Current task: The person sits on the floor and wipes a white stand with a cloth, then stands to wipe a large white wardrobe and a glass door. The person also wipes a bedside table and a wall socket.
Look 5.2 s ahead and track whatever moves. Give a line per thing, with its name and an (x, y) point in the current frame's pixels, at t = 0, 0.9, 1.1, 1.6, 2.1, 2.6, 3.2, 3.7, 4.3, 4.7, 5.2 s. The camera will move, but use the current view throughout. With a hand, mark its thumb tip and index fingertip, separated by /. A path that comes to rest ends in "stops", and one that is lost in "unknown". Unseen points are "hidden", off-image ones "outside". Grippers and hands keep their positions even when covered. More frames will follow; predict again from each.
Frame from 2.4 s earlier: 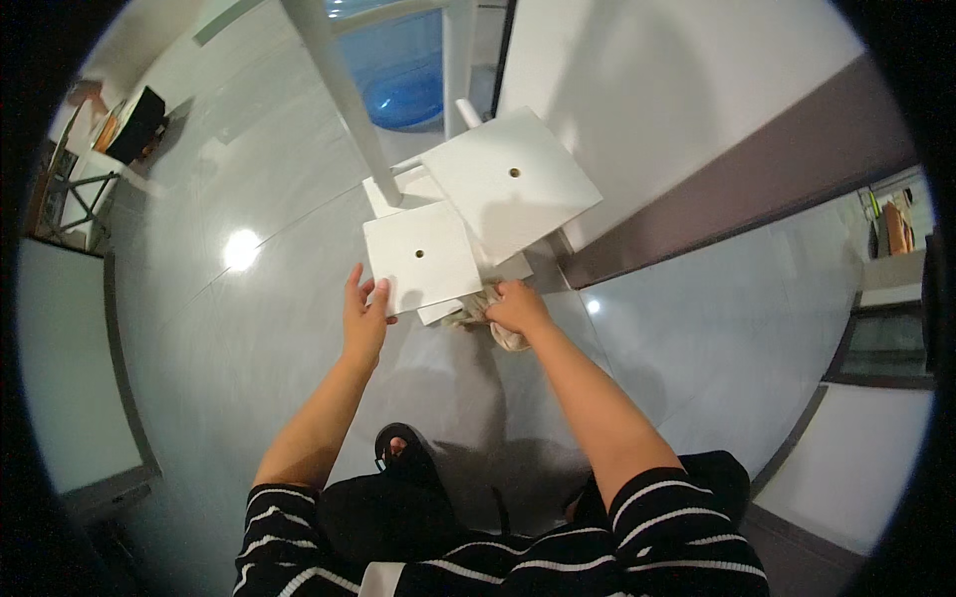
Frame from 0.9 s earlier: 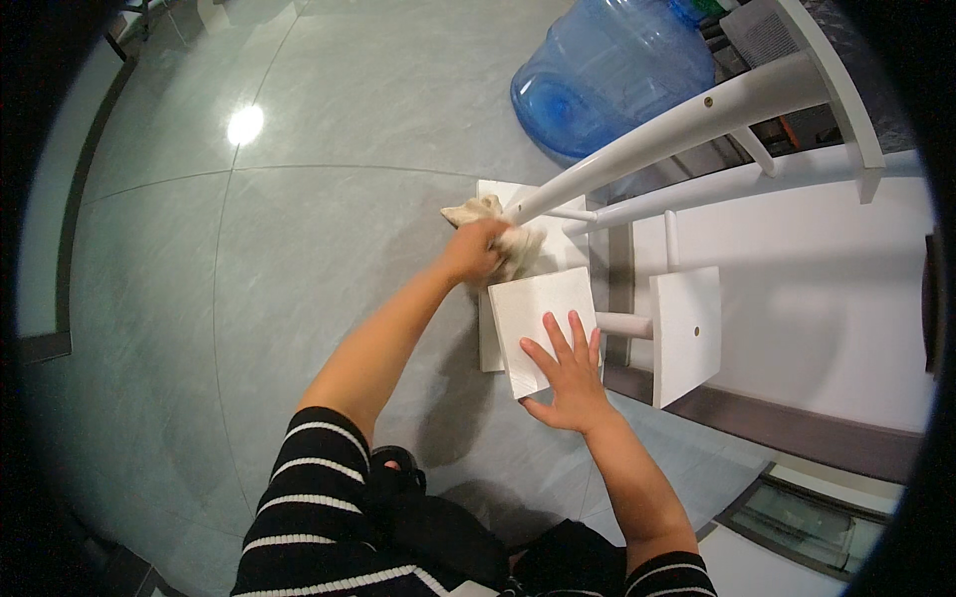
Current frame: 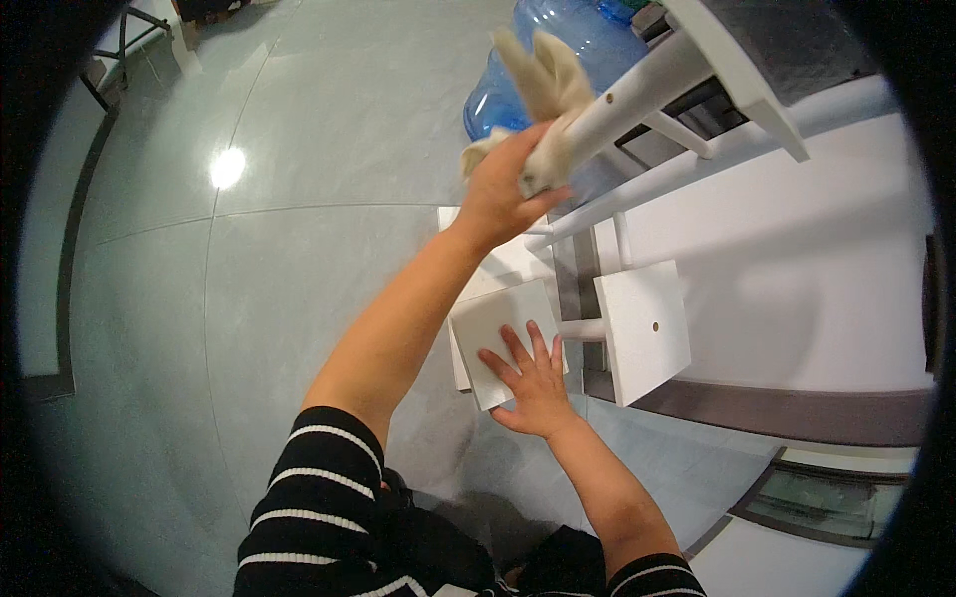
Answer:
beige cloth: (538, 107) (532, 112) (533, 147) (634, 233) (649, 125) (641, 121) (636, 176) (645, 181) (734, 214) (860, 96) (723, 138)
left hand: (567, 196)/(553, 130) (598, 161)/(603, 147) (577, 177)/(580, 169) (605, 201)/(608, 179) (582, 87)/(571, 72) (606, 98)/(606, 82) (590, 108)/(595, 91) (578, 131)/(581, 105) (598, 122)/(589, 110) (587, 119)/(580, 110) (593, 116)/(581, 99)
right hand: (497, 408)/(480, 356) (503, 405)/(487, 343) (509, 410)/(491, 345) (645, 239)/(620, 216) (617, 127)/(624, 101) (631, 149)/(630, 135) (650, 160)/(657, 136) (639, 191)/(690, 158) (750, 197)/(787, 196) unknown

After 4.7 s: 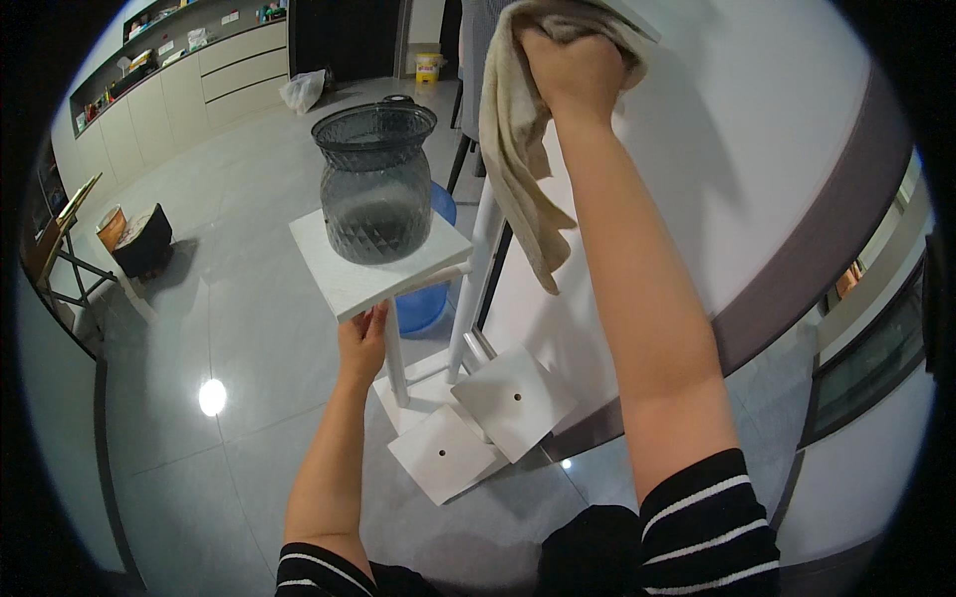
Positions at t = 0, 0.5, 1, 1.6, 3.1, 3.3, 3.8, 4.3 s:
beige cloth: (526, 104) (480, 238) (492, 193) (490, 204) (463, 349) (455, 315) (457, 357) (427, 385)
left hand: (381, 302)/(380, 294) (378, 302)/(373, 289) (381, 302)/(378, 290) (380, 301)/(377, 289) (386, 296)/(373, 274) (383, 299)/(369, 274) (386, 296)/(378, 278) (389, 295)/(386, 279)
right hand: (519, 29)/(553, 35) (474, 218)/(500, 201) (498, 156)/(523, 140) (490, 162)/(503, 143) (466, 309)/(489, 290) (461, 284)/(482, 270) (470, 367)/(477, 344) (430, 345)/(427, 338)

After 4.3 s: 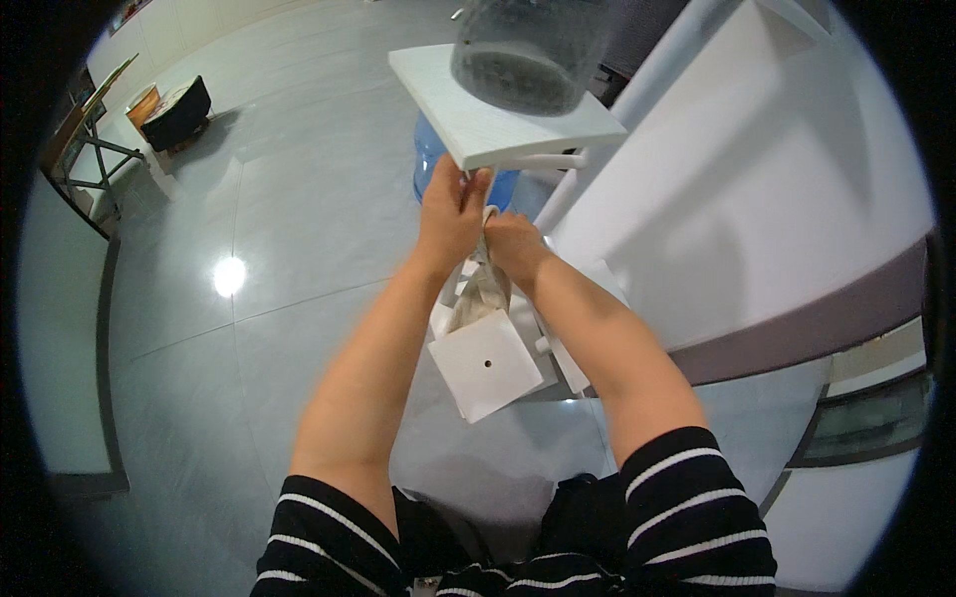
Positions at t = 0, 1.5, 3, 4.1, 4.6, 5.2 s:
beige cloth: (481, 287) (405, 148) (440, 236) (446, 238) (458, 223) (294, 63)
squat gray glass vase: (530, 45) (530, 45) (530, 45) (530, 45) (530, 45) (521, 12)
left hand: (484, 171)/(480, 154) (419, 136)/(436, 128) (461, 256)/(453, 211) (463, 244)/(457, 211) (471, 225)/(462, 193) (305, 55)/(287, 33)
right hand: (496, 243)/(492, 235) (485, 227)/(497, 190) (464, 247)/(489, 187) (476, 242)/(488, 178) (478, 252)/(469, 200) (497, 27)/outside

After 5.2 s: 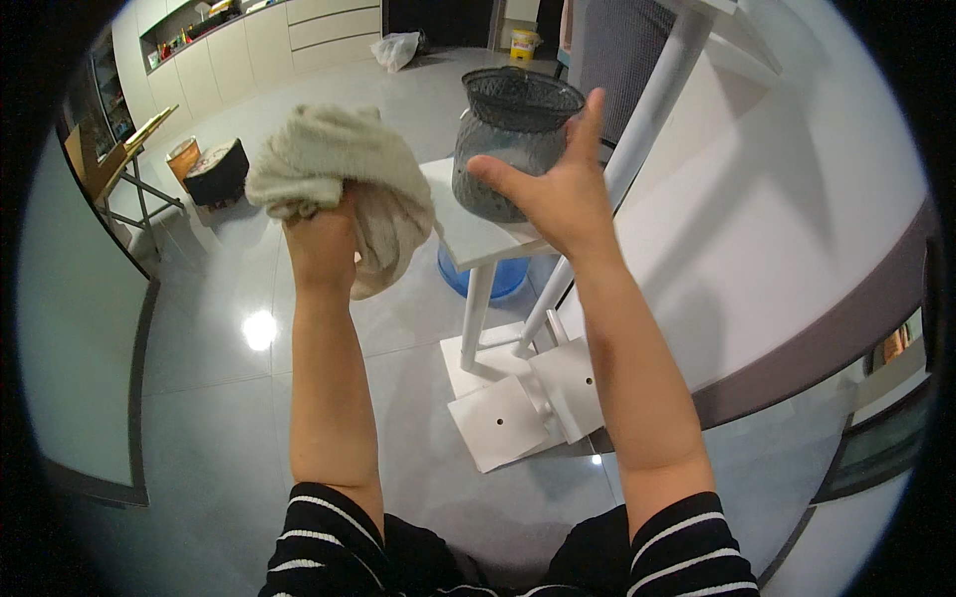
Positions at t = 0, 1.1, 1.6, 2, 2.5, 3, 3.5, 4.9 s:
beige cloth: (347, 179) (524, 214) (492, 193) (499, 177) (474, 141) (550, 226) (350, 236) (472, 246)
squat gray glass vase: (511, 143) (650, 343) stops
left hand: (355, 175)/(338, 151) (509, 219)/(521, 196) (475, 209)/(482, 184) (509, 180)/(505, 165) (484, 146)/(469, 130) (517, 263)/(559, 230) (352, 179)/(357, 163) (452, 237)/(452, 200)
right hand: (493, 161)/(584, 101) (593, 391)/(667, 328) (510, 258)/(537, 210) (517, 255)/(536, 216) (513, 251)/(536, 211) (527, 240)/(647, 202) (526, 261)/(629, 195) (617, 289)/(615, 245)

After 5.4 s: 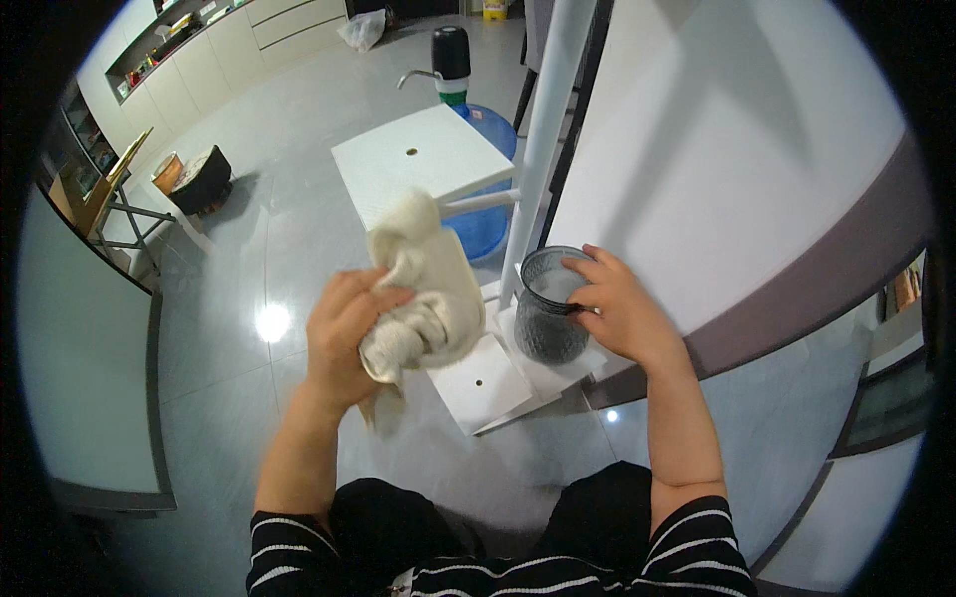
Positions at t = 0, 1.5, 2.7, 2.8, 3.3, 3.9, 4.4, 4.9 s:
beige cloth: (418, 301) (629, 48) (500, 369) (504, 375) (573, 338) hidden outside outside
squat gray glass vase: (556, 304) (421, 105) stops
left hand: (416, 335)/(406, 292) (571, 240)/(565, 180) (409, 261)/(407, 225) (409, 263)/(407, 228) (381, 201)/(349, 110) outside outside outside
right hand: (576, 317)/(568, 305) (618, 6)/(648, 6) (512, 392)/(488, 373) (511, 398)/(485, 381) (609, 394)/(610, 267) unknown

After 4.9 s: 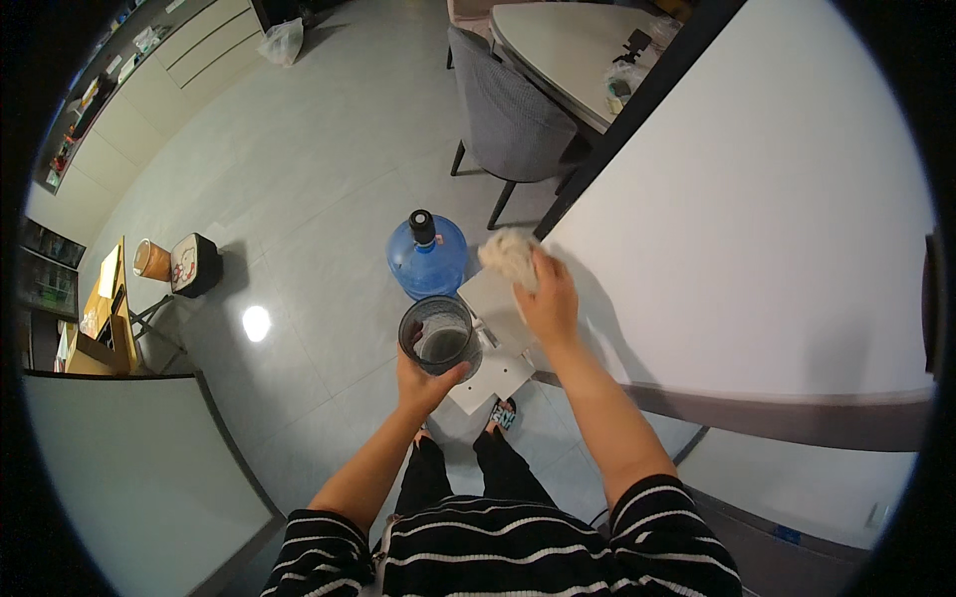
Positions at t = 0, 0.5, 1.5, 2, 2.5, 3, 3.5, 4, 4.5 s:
beige cloth: (509, 257) (472, 302) (530, 272) (472, 318) (531, 313) (530, 291) (500, 338) (498, 335) (531, 331)
tall gray glass vase: (441, 337) (413, 353) (418, 338) (410, 340) (407, 333) (411, 328) (412, 328) (416, 329) (493, 281)
left hand: (464, 365)/(419, 326) (441, 383)/(393, 340) (452, 372)/(399, 325) (443, 371)/(401, 327) (442, 366)/(385, 313) (449, 365)/(389, 307) (449, 361)/(393, 314) (454, 362)/(396, 313) (519, 317)/(485, 263)
right hand: (519, 288)/(529, 248) (486, 337)/(469, 311) (541, 295)/(557, 259) (491, 350)/(483, 320) (545, 340)/(555, 303) (529, 320)/(548, 283) (510, 350)/(506, 308) (506, 374)/(490, 340) (527, 373)/(534, 332)

